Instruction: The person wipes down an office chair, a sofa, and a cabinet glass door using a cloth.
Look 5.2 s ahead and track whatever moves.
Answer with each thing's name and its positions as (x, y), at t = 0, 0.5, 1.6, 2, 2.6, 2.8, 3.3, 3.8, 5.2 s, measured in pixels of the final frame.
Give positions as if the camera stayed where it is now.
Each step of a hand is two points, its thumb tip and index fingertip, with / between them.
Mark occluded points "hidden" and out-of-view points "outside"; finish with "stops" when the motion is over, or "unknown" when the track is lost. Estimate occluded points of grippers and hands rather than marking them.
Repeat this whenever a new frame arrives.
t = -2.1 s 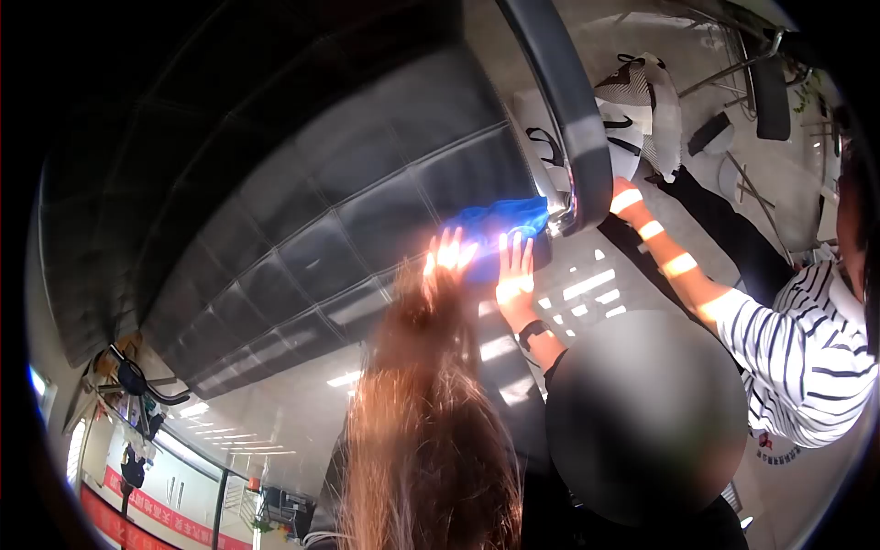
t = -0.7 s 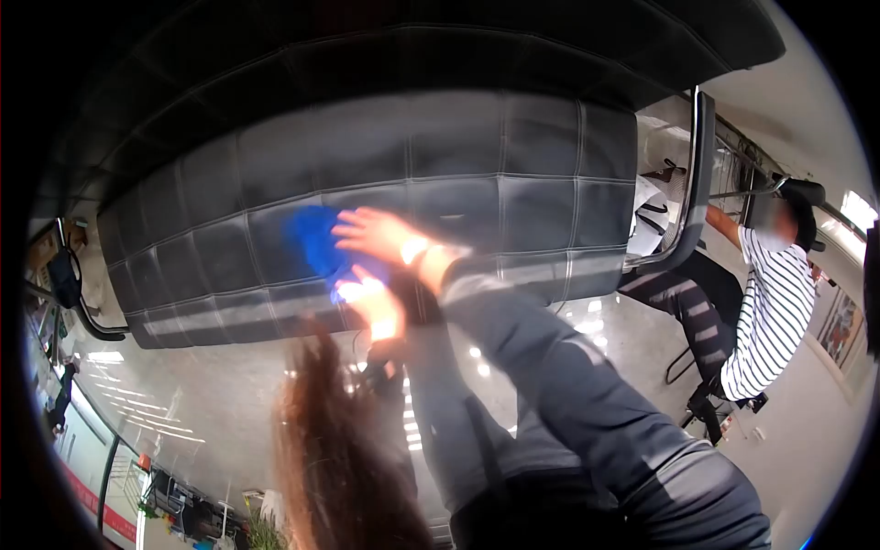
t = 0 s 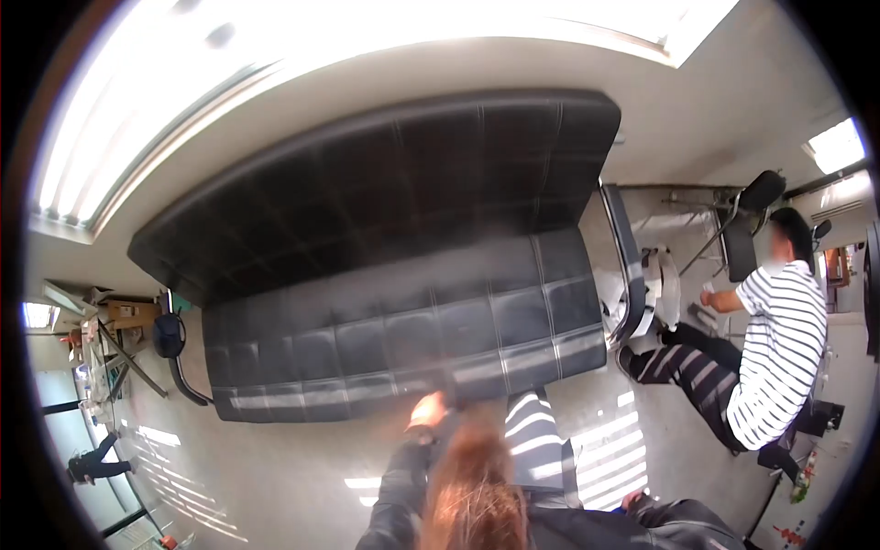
blue cleaning cloth: (534, 343) (609, 388) outside (343, 547) (342, 385) (365, 306) (549, 316) (657, 470) (767, 341)
left hand: (441, 401)/(440, 397) (371, 474)/(372, 467) outside (340, 547)/(340, 533) (344, 408)/(341, 396) (350, 345)/(351, 332) (542, 346)/(539, 332) (636, 480)/(627, 474) (756, 356)/(755, 350)
right hand: (615, 468)/(615, 467) (603, 406)/(601, 405) outside (333, 531)/(295, 503) (360, 359)/(347, 362) (391, 291)/(395, 281) (574, 303)/(575, 289) (653, 475)/(657, 468) (765, 348)/(774, 340)

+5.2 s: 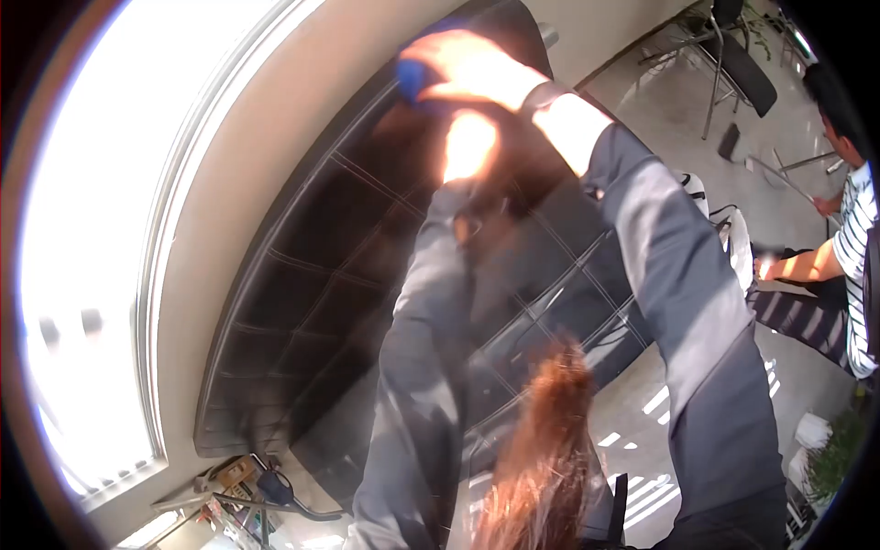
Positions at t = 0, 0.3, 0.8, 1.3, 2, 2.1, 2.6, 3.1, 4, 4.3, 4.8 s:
blue cleaning cloth: (417, 71) (416, 83) (214, 346) (208, 459) (221, 481) (221, 476) (469, 547) outside outside outside outside
left hand: (476, 109)/(461, 105) (422, 128)/(417, 134) (225, 365)/(232, 366) (216, 467)/(220, 467) (250, 484)/(243, 484) (283, 495)/(276, 492) outside outside outside outside outside
right hand: (423, 90)/(406, 51) (412, 76)/(401, 37) (209, 342)/(187, 328) (201, 457)/(186, 456) (211, 479)/(208, 487) (216, 470)/(214, 479) (442, 515)/(440, 521) outside outside outside outside

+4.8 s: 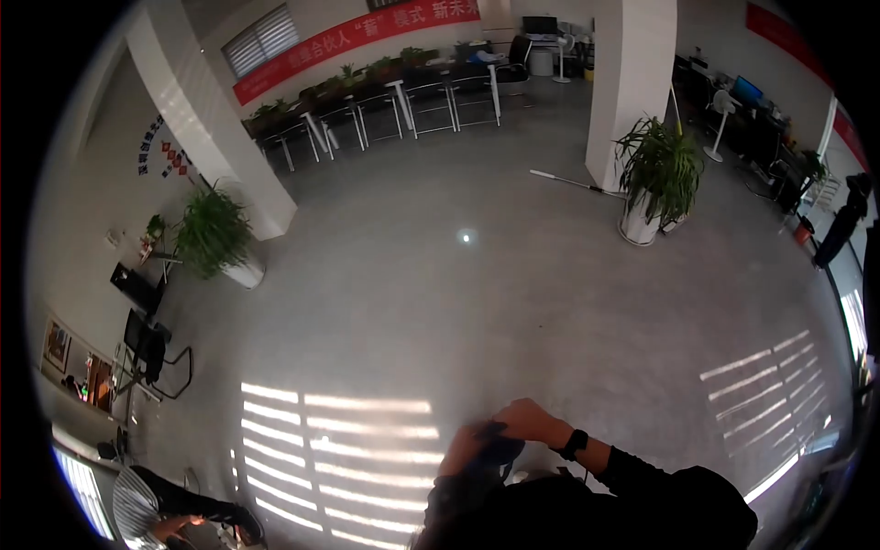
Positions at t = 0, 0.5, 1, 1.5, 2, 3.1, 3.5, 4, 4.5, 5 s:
blue cleaning cloth: (495, 448) (421, 274) (482, 169) (467, 126) (503, 100) (596, 149) (653, 195) (747, 248) (810, 297) (848, 329)
left hand: (497, 431)/(495, 420) (405, 254)/(428, 259) (477, 152)/(482, 154) (458, 130)/(461, 134) (501, 94)/(508, 98) (583, 136)/(586, 143) (647, 174)/(646, 178) (740, 234)/(741, 240) (814, 276)/(817, 283) (835, 324)/(833, 332)
right hand: (497, 428)/(497, 422) (463, 245)/(468, 234) (493, 171)/(488, 174) (479, 111)/(478, 116) (517, 101)/(517, 107) (621, 158)/(621, 161) (672, 212)/(671, 213) (772, 258)/(772, 261) (819, 333)/(818, 333) (862, 334)/(862, 330)

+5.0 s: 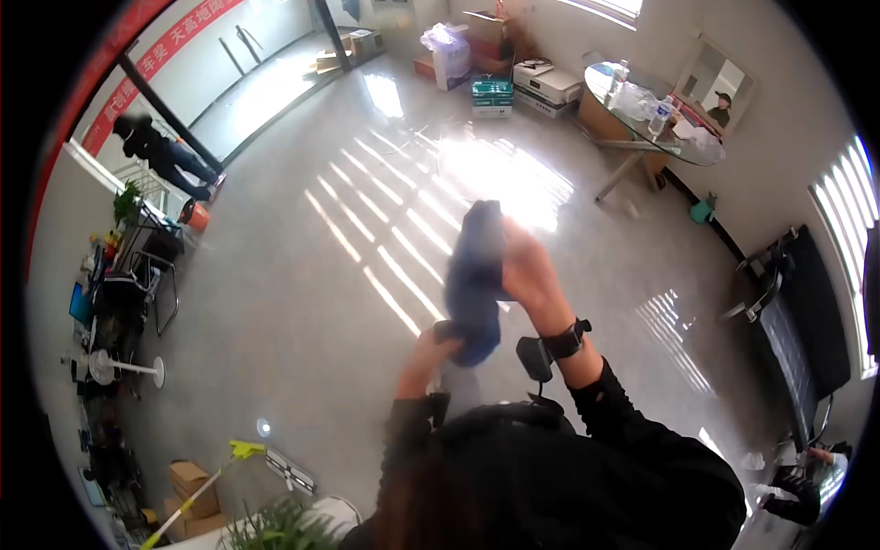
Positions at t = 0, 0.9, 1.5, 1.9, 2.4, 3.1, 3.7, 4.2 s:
blue cleaning cloth: (476, 282) (383, 68) (343, 47) (354, 30) (357, 18) outside outside outside
left hand: (462, 338)/(460, 315) (349, 60)/(365, 62) (308, 53)/(320, 53) (338, 27)/(340, 34) (336, 28)/(336, 34) outside outside outside
right hand: (517, 219)/(489, 209) (421, 75)/(418, 69) (369, 41)/(366, 41) (379, 31)/(380, 31) (370, 5)/(370, 5) outside outside outside

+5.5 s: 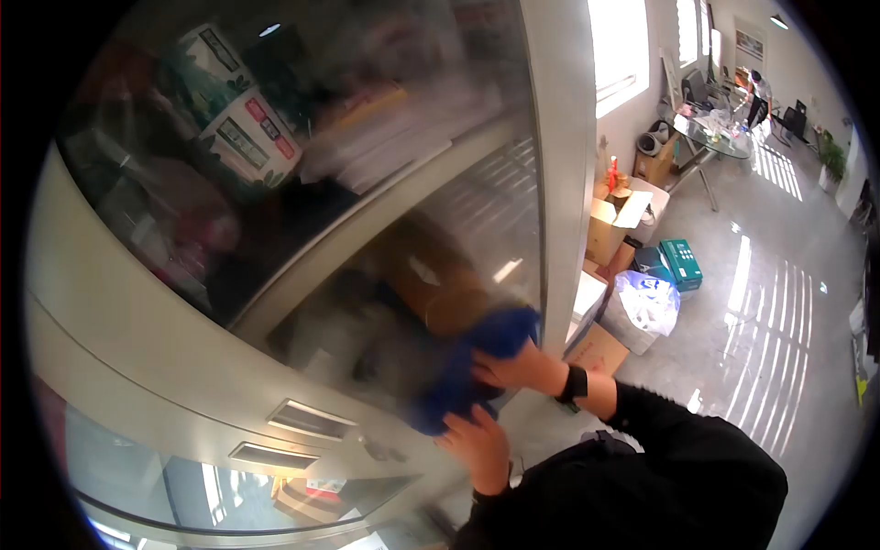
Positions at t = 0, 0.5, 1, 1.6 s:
blue cleaning cloth: (470, 368) (434, 165) (520, 363) (425, 147)
left hand: (476, 400)/(439, 402) (435, 225)/(342, 231) (520, 382)/(491, 379) unknown
right hand: (471, 364)/(459, 344) (463, 178)/(456, 101) (532, 363)/(523, 351) outside

